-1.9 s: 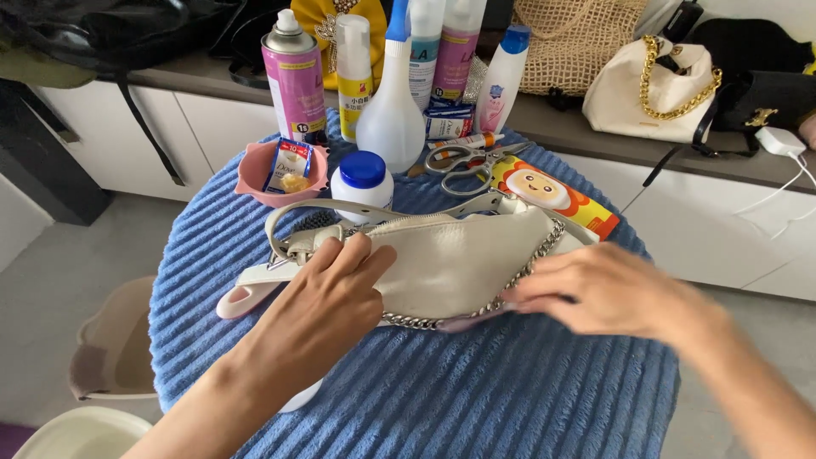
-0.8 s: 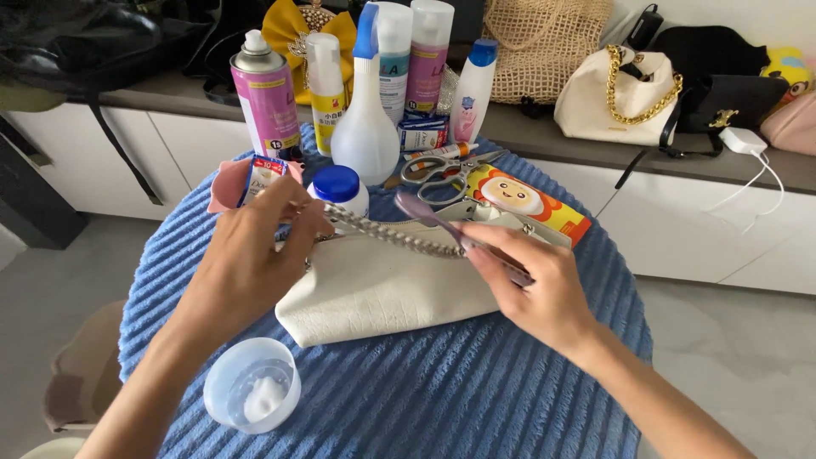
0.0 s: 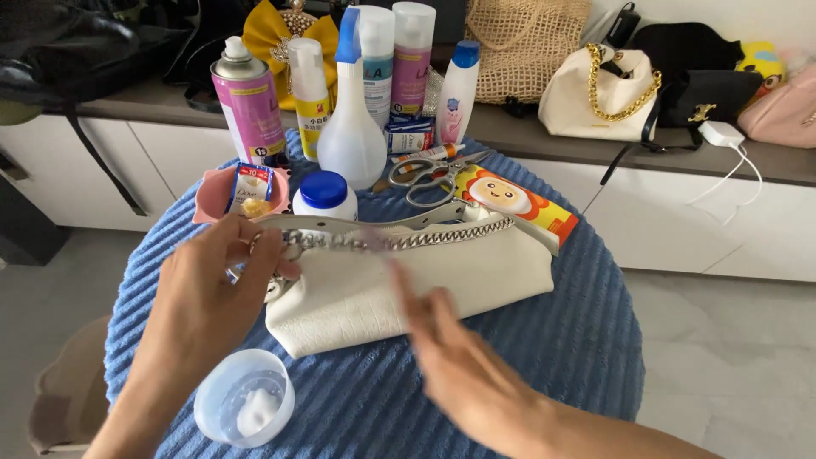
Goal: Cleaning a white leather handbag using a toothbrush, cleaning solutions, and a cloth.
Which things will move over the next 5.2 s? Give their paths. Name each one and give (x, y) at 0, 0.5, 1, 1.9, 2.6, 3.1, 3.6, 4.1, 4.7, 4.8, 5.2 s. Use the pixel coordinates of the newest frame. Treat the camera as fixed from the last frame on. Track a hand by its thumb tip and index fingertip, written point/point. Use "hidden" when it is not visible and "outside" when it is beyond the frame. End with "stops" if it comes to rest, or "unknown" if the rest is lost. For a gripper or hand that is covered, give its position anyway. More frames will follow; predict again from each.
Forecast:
purple toothbrush: (393, 268) (424, 277) (494, 268) (507, 284) (472, 283) (546, 243) (479, 278) (536, 241) (487, 297) (508, 261) (518, 246)
left hand: (273, 235)/(273, 263) (279, 250)/(271, 278) (282, 265)/(276, 293) (275, 274)/(275, 300) (283, 290)/(284, 291) (282, 294)/(283, 294) (282, 297)/(287, 310) (287, 309)/(292, 298) (284, 303)/(287, 285) (284, 306)/(287, 282) (295, 311)/(289, 287)
right hand: (431, 341)/(407, 274) (441, 357)/(445, 262) (501, 359)/(490, 260) (553, 355)/(527, 270) (551, 371)/(502, 268) (564, 325)/(536, 238) (524, 348)/(495, 257) (565, 317)/(535, 237) (537, 382)/(496, 282) (537, 334)/(513, 260) (539, 323)/(522, 249)

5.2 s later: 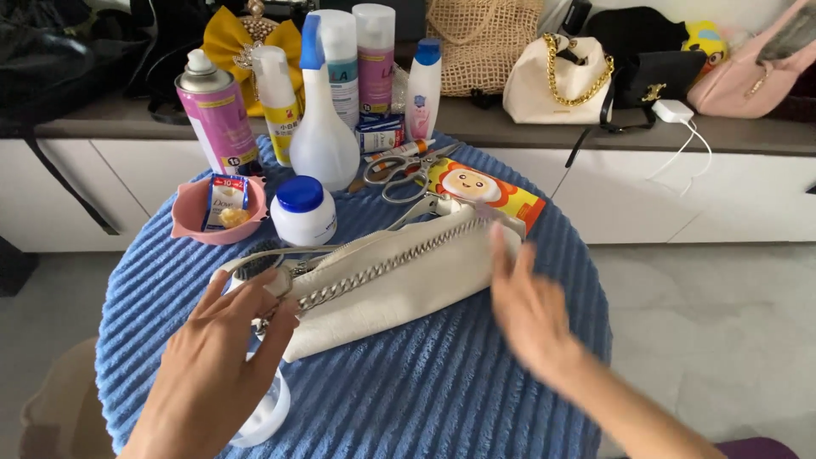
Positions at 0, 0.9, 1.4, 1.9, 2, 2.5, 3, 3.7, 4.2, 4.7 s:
purple toothbrush: (495, 229) (434, 258) (423, 241) (459, 163) (429, 141) (333, 289) (360, 298) (499, 236) (499, 242) (489, 244)
left hand: (292, 309)/(283, 287) (308, 298)/(299, 305) (276, 271)/(287, 285) (265, 280)/(277, 292) (263, 273)/(265, 303) (242, 266)/(267, 285) (238, 272)/(257, 304) (234, 278)/(252, 310) (238, 283)/(254, 316) (234, 286)/(251, 318)
right hand: (519, 299)/(499, 232) (406, 329)/(417, 261) (407, 296)/(412, 247) (434, 231)/(451, 205) (422, 214)/(441, 183) (404, 345)/(350, 286) (425, 355)/(386, 295) (526, 298)/(507, 241) (523, 290)/(499, 239) (532, 286)/(501, 228)

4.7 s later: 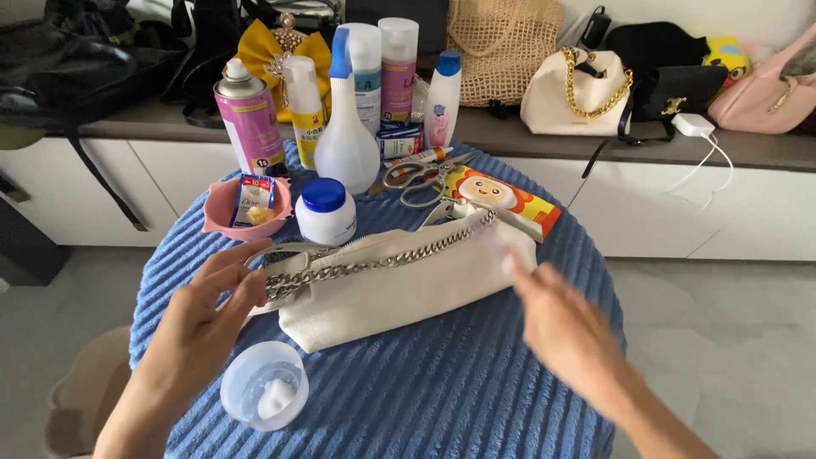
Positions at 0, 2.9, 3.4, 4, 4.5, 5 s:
purple toothbrush: (502, 252) (542, 265) (554, 331) (548, 314) (476, 271) (503, 247)
white leather handbag with silver chain: (405, 280) (388, 352) (389, 344) (391, 332) (406, 276) (404, 276)
left hand: (262, 280)/(274, 312) (225, 277)/(224, 266) unknown
right hand: (543, 294)/(514, 237) (579, 307)/(545, 260) (576, 365)/(568, 329) (579, 361)/(562, 305) (510, 317)/(486, 250) (546, 293)/(529, 231)

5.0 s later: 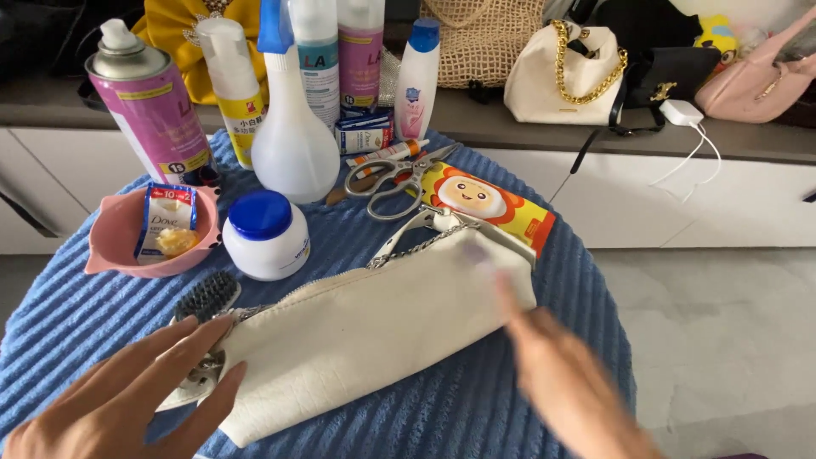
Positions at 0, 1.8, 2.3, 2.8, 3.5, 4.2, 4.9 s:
purple toothbrush: (495, 277) (567, 297) (413, 366) (471, 285) (372, 311) (333, 340) (489, 328)
white leather handbag with silver chain: (370, 329) hidden hidden hidden (352, 333) (365, 341) (370, 338)
right hand: (549, 337)/(527, 256) (597, 318)/(547, 284) (475, 326)/(479, 319) (511, 348)/(474, 283) (426, 373)/(384, 318) (375, 420)/(345, 342) (499, 425)/(470, 350)

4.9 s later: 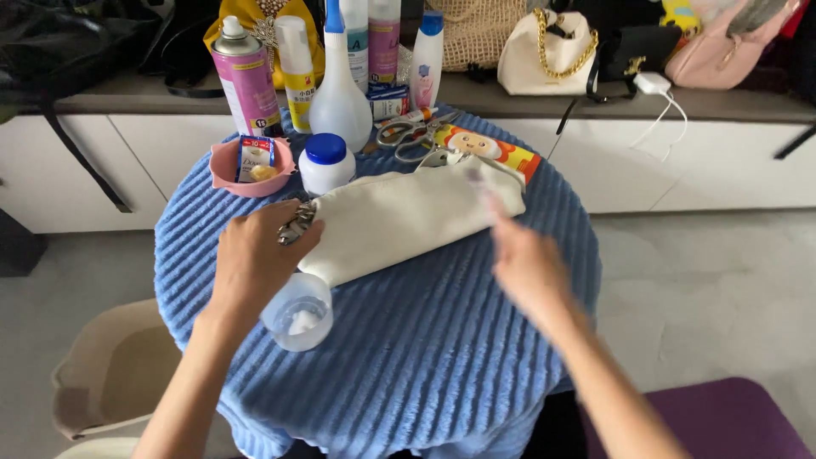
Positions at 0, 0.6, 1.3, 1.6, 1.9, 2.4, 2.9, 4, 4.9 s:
purple toothbrush: (487, 195) (402, 255) (452, 233) (461, 226) (422, 273) (432, 236) (424, 240) (418, 275) (419, 258)
white leather handbag with silver chain: (408, 219) (411, 212) stops
left hand: (324, 226)/(301, 212) (322, 231)/(295, 206) (321, 231)/(294, 206) (323, 231)/(296, 204) (325, 230)/(301, 207) (325, 227)/(302, 204) (324, 227)/(302, 206) (430, 361)/(436, 343) (322, 238)/(310, 194)
right hand: (497, 253)/(476, 216) (481, 289)/(432, 252) (513, 251)/(461, 228) (514, 250)/(466, 229) (482, 261)/(429, 256) (491, 256)/(435, 245) (478, 245)/(428, 239) (483, 255)/(419, 253) (492, 234)/(430, 243)

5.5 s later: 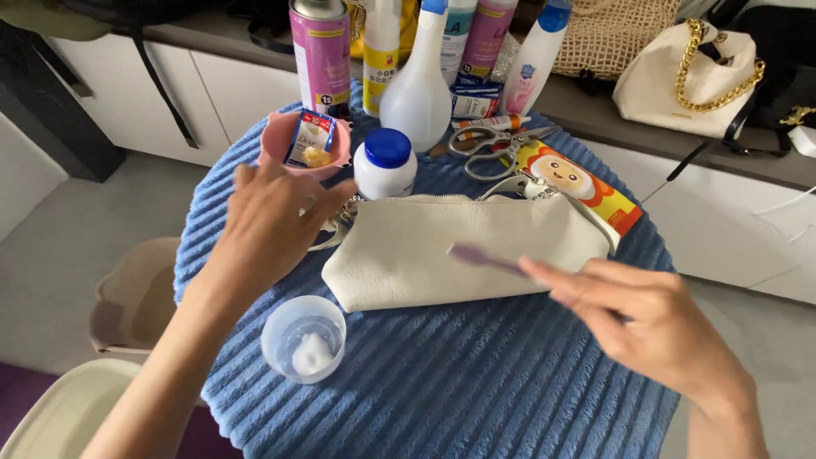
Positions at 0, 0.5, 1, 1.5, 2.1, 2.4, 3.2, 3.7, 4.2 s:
purple toothbrush: (510, 266) (812, 224) (590, 165) (534, 200) (531, 200) (531, 225) (487, 187) (515, 173) (559, 83)
left hand: (354, 193)/(329, 214) (389, 160)/(380, 164) (365, 248)/(380, 228) (362, 308)/(372, 304) (397, 255)/(390, 254) (389, 254)/(380, 271) (370, 225)/(375, 233) (389, 224)/(368, 235) (377, 202)/(355, 104)
right hand: (564, 301)/(530, 266) (732, 244)/(777, 184) (570, 203)/(556, 176) (528, 227)/(514, 205) (522, 236)/(529, 226) (530, 263)/(543, 254) (501, 224)/(508, 210) (529, 211)/(533, 205) (545, 128)/(556, 127)

